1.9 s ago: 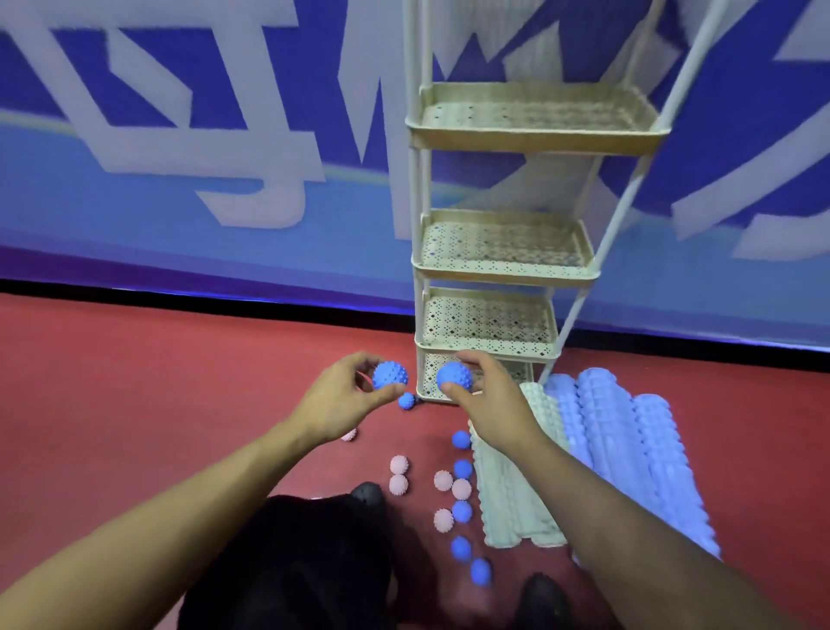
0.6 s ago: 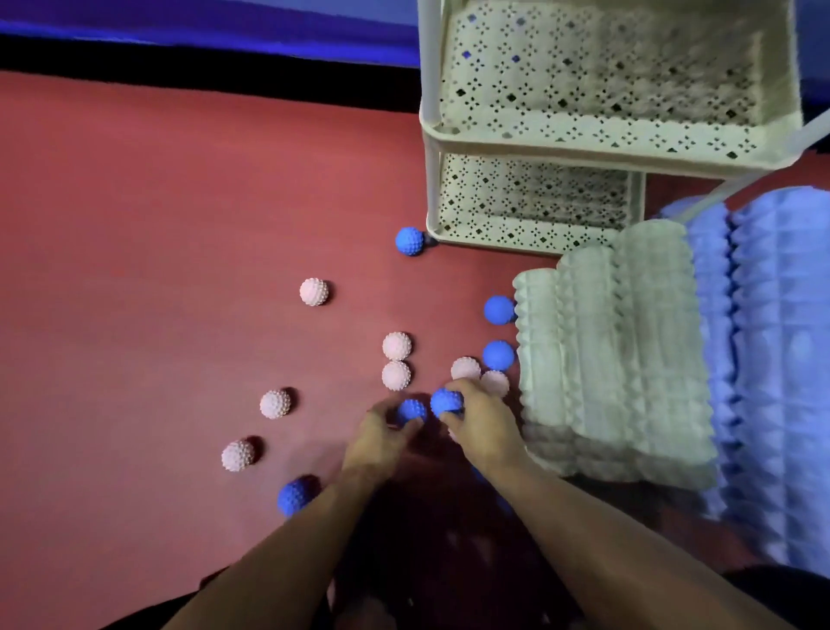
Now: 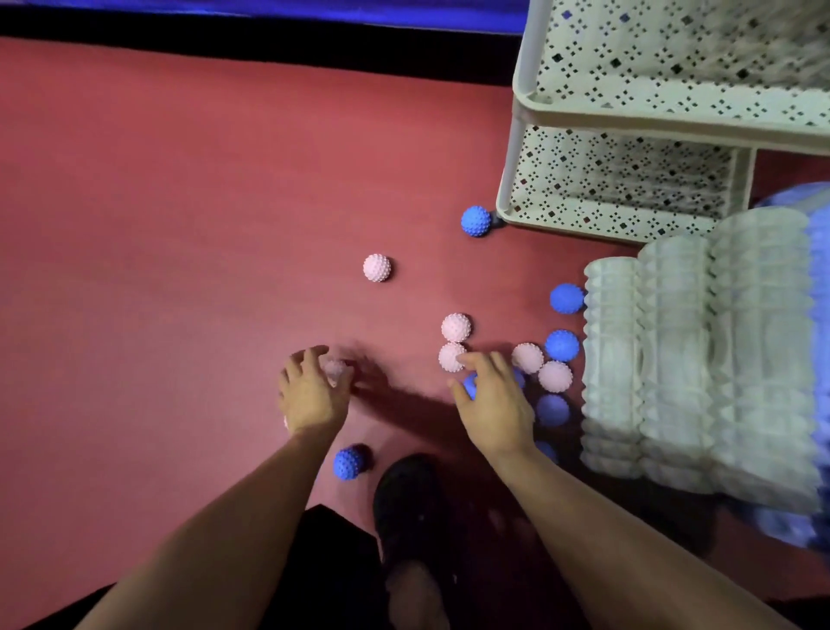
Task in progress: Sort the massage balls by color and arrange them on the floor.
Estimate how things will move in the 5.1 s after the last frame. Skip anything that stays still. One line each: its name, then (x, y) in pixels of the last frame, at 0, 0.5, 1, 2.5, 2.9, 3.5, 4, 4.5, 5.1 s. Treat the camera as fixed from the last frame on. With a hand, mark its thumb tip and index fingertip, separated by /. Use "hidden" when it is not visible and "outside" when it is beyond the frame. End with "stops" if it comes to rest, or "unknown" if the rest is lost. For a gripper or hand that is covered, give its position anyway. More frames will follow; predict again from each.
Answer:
blue spiky massage ball: (348, 464) (348, 464) (348, 464) (465, 307) (491, 318) (485, 329) stops
blue spiky massage ball: (476, 221) (476, 221) (476, 221) (476, 221) (476, 221) (476, 221) (475, 215) (441, 257) (451, 418)
pink spiky massage ball: (377, 268) (377, 268) (377, 268) (377, 268) (377, 268) (381, 268) (411, 279) (443, 290) (467, 450)
pink spiky massage ball: (333, 372) (333, 372) (346, 352) (520, 327) stops
pink spiky massage ball: (288, 422) (321, 407) (353, 384) (485, 359) stops
left hand: (350, 369)/(328, 357) (327, 413)/(307, 367) (361, 360)/(348, 344) (476, 321)/(461, 291) (501, 327)/(486, 300) (387, 276)/(373, 260) (465, 239)/(467, 192) (453, 267)/(430, 260) (467, 414)/(448, 423)
right hand: (453, 384)/(459, 363) (431, 381)/(438, 354) (438, 370)/(447, 349) (512, 306)/(504, 287) (520, 307)/(511, 284) (519, 301)/(519, 279) (534, 284)/(537, 261) (552, 285)/(550, 267) (521, 490)/(536, 436)

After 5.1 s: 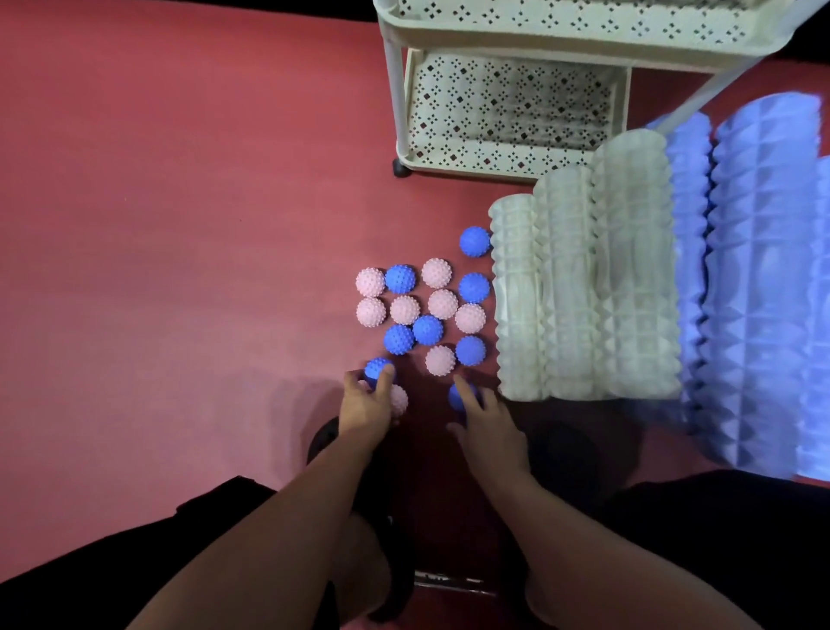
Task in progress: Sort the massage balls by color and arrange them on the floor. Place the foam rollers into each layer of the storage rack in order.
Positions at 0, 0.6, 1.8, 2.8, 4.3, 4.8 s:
blue spiky massage ball: (377, 373) (367, 219) (403, 251) stops
blue spiky massage ball: (459, 396) (418, 223) (432, 251) stops
pink spiky massage ball: (396, 400) hidden hidden (373, 262) stops
left hand: (390, 366)/(374, 377) (375, 231)/(357, 209) (410, 252)/(396, 225) unknown
right hand: (449, 429)/(459, 377) (427, 240)/(412, 202) (463, 252)/(462, 222) unknown

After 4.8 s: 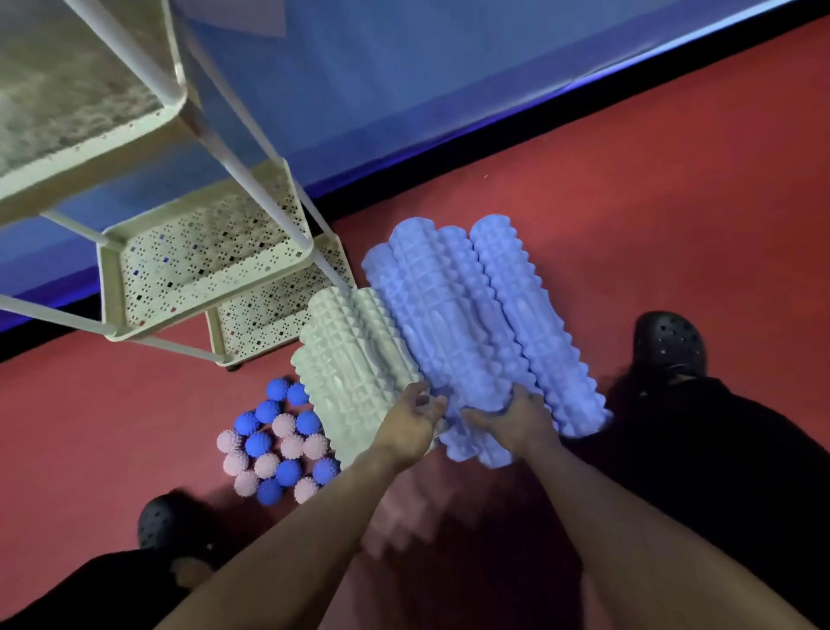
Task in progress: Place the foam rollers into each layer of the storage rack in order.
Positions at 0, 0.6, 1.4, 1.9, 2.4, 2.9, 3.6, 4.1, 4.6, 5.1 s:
long blue foam roller: (447, 318) (447, 306) (17, 454) (156, 408) (314, 349) (272, 316) (209, 321) (272, 298) (273, 303) (268, 283)
left hand: (444, 397)/(434, 386) (368, 408)/(392, 419) unknown
right hand: (457, 412)/(499, 395) (398, 411)/(384, 416) unknown

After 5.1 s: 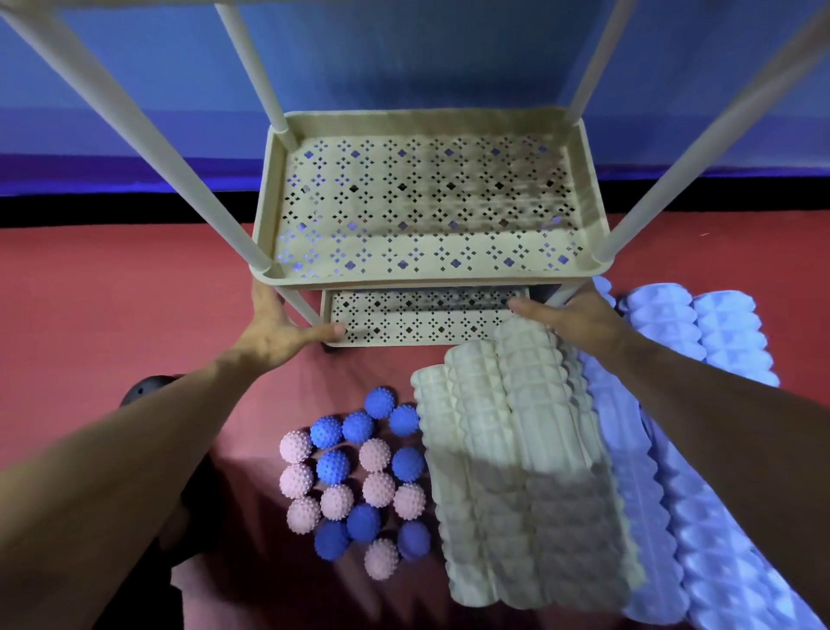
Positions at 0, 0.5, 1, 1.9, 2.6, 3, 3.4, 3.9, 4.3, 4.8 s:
long blue foam roller: (428, 270) (415, 290) stops
long blue foam roller: (739, 351) (739, 351) (739, 351) (739, 351) outside outside outside hidden hidden hidden
left hand: (344, 333)/(294, 262) (383, 404)/(340, 371) (589, 406)/(493, 343) (611, 428)/(520, 363) (607, 427)/(514, 377) (605, 419)/(516, 360) (617, 421)/(527, 348) outside/(638, 454) unknown
right hand: (510, 302)/(536, 278) (610, 432)/(636, 417) (620, 456)/(644, 442) (648, 448)/(663, 461) (759, 462)/(825, 494) (760, 489)/(818, 516) (801, 476)/outside outside/(806, 483) unknown

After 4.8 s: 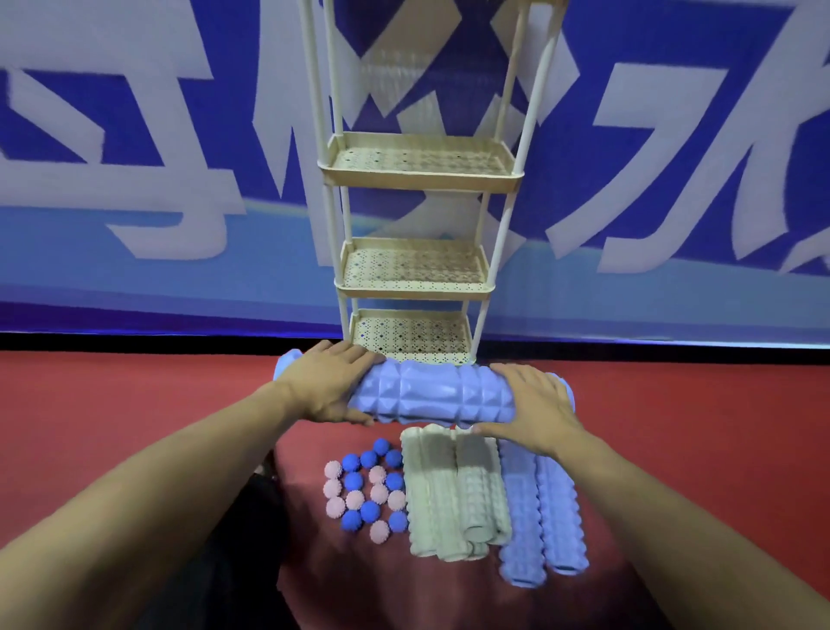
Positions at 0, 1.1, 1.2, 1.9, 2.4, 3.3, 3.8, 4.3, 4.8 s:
long blue foam roller: (425, 391) (451, 416) (451, 412) (449, 401) (409, 387) (368, 375) (363, 379) (366, 380) (374, 381)
left hand: (379, 423)/(376, 356) (384, 407)/(368, 399) (389, 409)/(371, 402) (403, 405)/(385, 412) (422, 388)/(421, 399) (399, 378)/(398, 377) (415, 393)/(412, 392) (413, 417)/(389, 393) (337, 396)/(289, 367)
right hand: (471, 428)/(489, 370) (470, 433)/(499, 429) (468, 430)/(497, 426) (461, 421)/(488, 410) (431, 406)/(454, 392) (436, 397)/(457, 384) (438, 390)/(445, 385) (445, 382)/(448, 388) (446, 383)/(456, 397)

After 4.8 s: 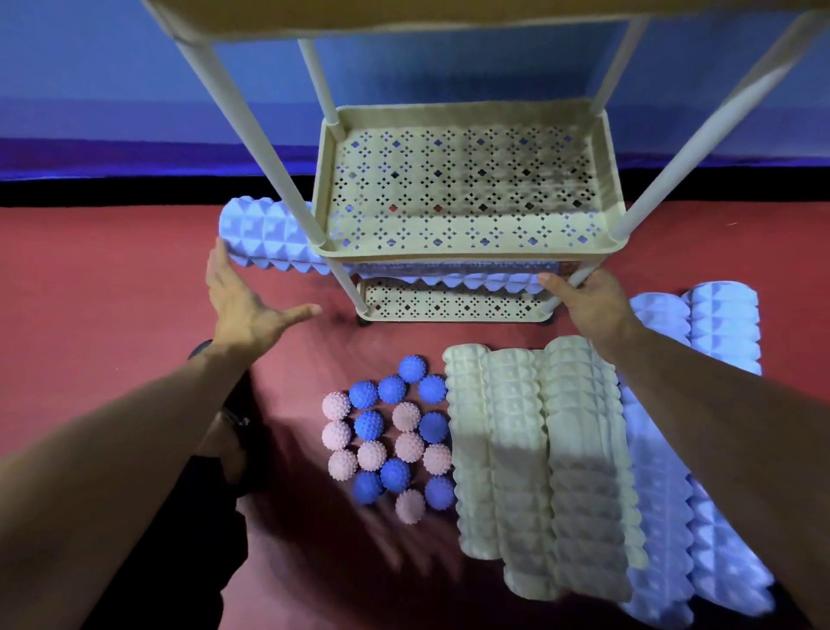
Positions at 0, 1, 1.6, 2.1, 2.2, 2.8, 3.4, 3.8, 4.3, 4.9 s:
long blue foam roller: (396, 266) (479, 272) stops
long blue foam roller: (729, 435) (729, 435) (729, 435) (722, 435) (717, 432) outside hidden hidden hidden (704, 350)
left hand: (322, 305)/(224, 247) (394, 320)/(329, 259) (542, 400)/(504, 372) (665, 465)/(637, 426) (662, 467)/(639, 431) (742, 486)/(696, 424) unknown
right hand: (540, 276)/(555, 300) (592, 301)/(630, 272) (677, 443)/(718, 421) (705, 492)/(759, 491) (698, 494)/(747, 497) (826, 514)/(825, 513) unknown

